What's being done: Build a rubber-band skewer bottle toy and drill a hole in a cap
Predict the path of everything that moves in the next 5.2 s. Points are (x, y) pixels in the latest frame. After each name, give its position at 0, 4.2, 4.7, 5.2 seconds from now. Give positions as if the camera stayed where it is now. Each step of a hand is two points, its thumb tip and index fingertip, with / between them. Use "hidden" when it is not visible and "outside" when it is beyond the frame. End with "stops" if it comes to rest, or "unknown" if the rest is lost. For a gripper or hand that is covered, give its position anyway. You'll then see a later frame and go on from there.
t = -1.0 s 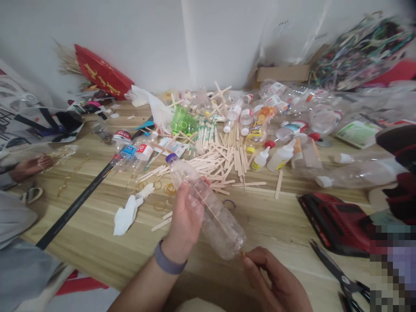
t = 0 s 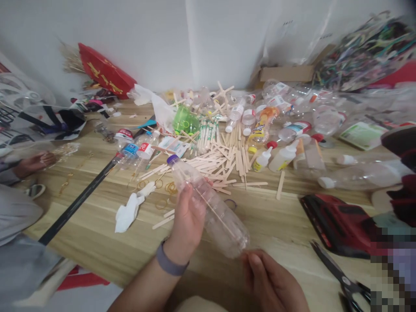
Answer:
clear bottle toy with purple cap, skewer and stick propeller: (210, 209) (207, 204) (207, 205) (222, 204)
left hand: (190, 180)/(198, 177) (186, 176)/(196, 174) (186, 177)/(197, 174) (223, 223)/(231, 192)

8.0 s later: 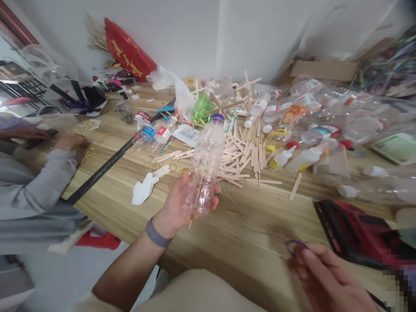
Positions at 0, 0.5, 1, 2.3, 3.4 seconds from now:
clear bottle toy with purple cap, skewer and stick propeller: (206, 166) (216, 175) (210, 170) (216, 193) (218, 206)
purple plastic ring with thin wire: hidden (223, 262) hidden (264, 230) (264, 230)
left hand: (188, 174)/(214, 182) (207, 189)/(229, 187) (202, 181)/(223, 181) (216, 181)/(212, 171) (216, 174)/(240, 180)

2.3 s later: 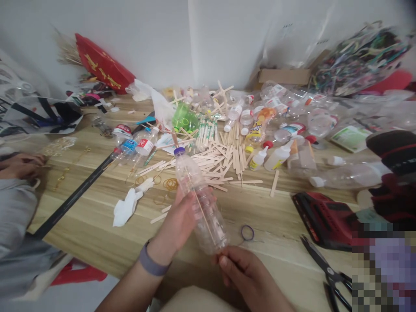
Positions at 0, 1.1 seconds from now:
clear bottle toy with purple cap, skewer and stick propeller: (199, 202) (198, 216)
left hand: (196, 190)/(195, 180) (193, 184)/(219, 186)
right hand: (216, 254)/(218, 277) (224, 188)/(224, 198)

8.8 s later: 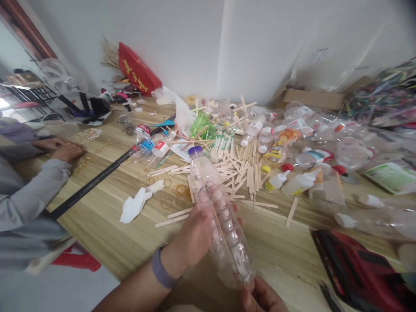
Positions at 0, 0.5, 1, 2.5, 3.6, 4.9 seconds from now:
clear bottle toy with purple cap, skewer and stick propeller: (220, 218) (226, 219) (223, 214) (192, 220) (182, 213) (225, 186)
purple plastic ring with thin wire: hidden hidden hidden (253, 215) (240, 208) hidden
left hand: (209, 208)/(227, 197) (215, 212)/(236, 206) (212, 222)/(241, 221) (168, 225)/(206, 228) (155, 221)/(200, 218) unknown

